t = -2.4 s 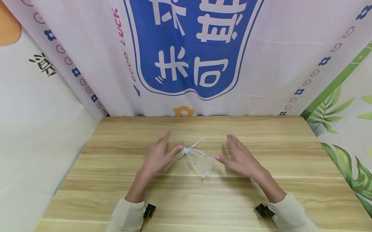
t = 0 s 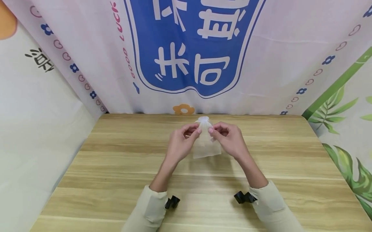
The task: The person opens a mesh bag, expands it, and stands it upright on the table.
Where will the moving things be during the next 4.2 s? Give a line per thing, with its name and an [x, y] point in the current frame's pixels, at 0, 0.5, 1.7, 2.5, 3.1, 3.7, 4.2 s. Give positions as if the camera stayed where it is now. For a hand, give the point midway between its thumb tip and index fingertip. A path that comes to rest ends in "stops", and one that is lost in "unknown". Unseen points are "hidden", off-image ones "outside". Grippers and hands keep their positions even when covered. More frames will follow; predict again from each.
right hand: [204, 131] [206, 124] [209, 124] [208, 126] [209, 126] stops

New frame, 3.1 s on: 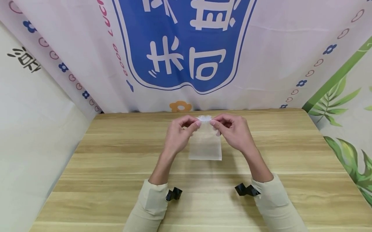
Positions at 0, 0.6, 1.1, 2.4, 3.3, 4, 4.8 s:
white mesh drawstring bag: [205, 139] [207, 136] [207, 137] [207, 133] [204, 143] [200, 145] [204, 147]
left hand: [195, 124] [196, 123] [195, 122] [193, 117] [198, 123] [199, 124] [200, 132]
right hand: [206, 123] [206, 122] [207, 121] [208, 121] [205, 126] [204, 129] [205, 132]

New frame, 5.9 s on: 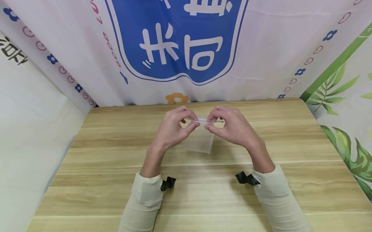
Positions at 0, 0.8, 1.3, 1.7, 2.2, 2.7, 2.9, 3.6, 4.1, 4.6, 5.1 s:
left hand: [193, 123] [195, 121] [195, 126] [193, 127] [193, 127] [191, 129] [189, 129] [190, 128] [189, 127] [192, 125] [188, 126]

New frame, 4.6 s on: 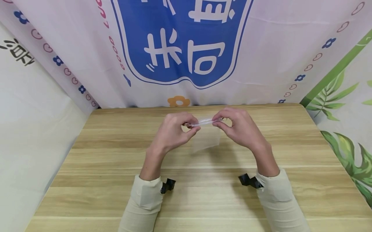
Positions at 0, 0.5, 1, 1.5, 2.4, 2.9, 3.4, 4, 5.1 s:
white mesh drawstring bag: [206, 135] [204, 136] [205, 132] [205, 131] [206, 118] [208, 113] [207, 121] [205, 122] [210, 126]
left hand: [194, 127] [190, 128] [192, 121] [190, 119] [192, 115] [188, 114] [191, 117] stops
right hand: [208, 123] [209, 125] [209, 119] [210, 118] [216, 108] [222, 104] [212, 110] [203, 120] [210, 120]

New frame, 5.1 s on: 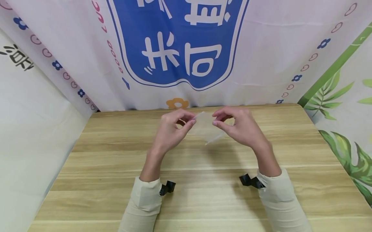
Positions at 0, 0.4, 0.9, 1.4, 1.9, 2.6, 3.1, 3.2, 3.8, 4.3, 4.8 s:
right hand: [208, 121] [204, 123] [210, 116] [208, 116] [206, 119] [205, 118] [202, 118] [202, 118] [203, 119] [202, 118] [202, 115]

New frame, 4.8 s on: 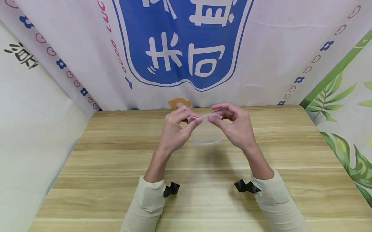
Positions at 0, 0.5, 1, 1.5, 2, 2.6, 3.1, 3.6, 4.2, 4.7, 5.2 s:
white mesh drawstring bag: [206, 130] [206, 130] [205, 128] [206, 126] [204, 130] [204, 131] [206, 128] [201, 123] [200, 126] [206, 132] [200, 130]
right hand: [205, 115] [205, 115] [205, 113] [209, 110] [207, 114] [206, 114] [206, 113] [212, 110] [203, 116] stops

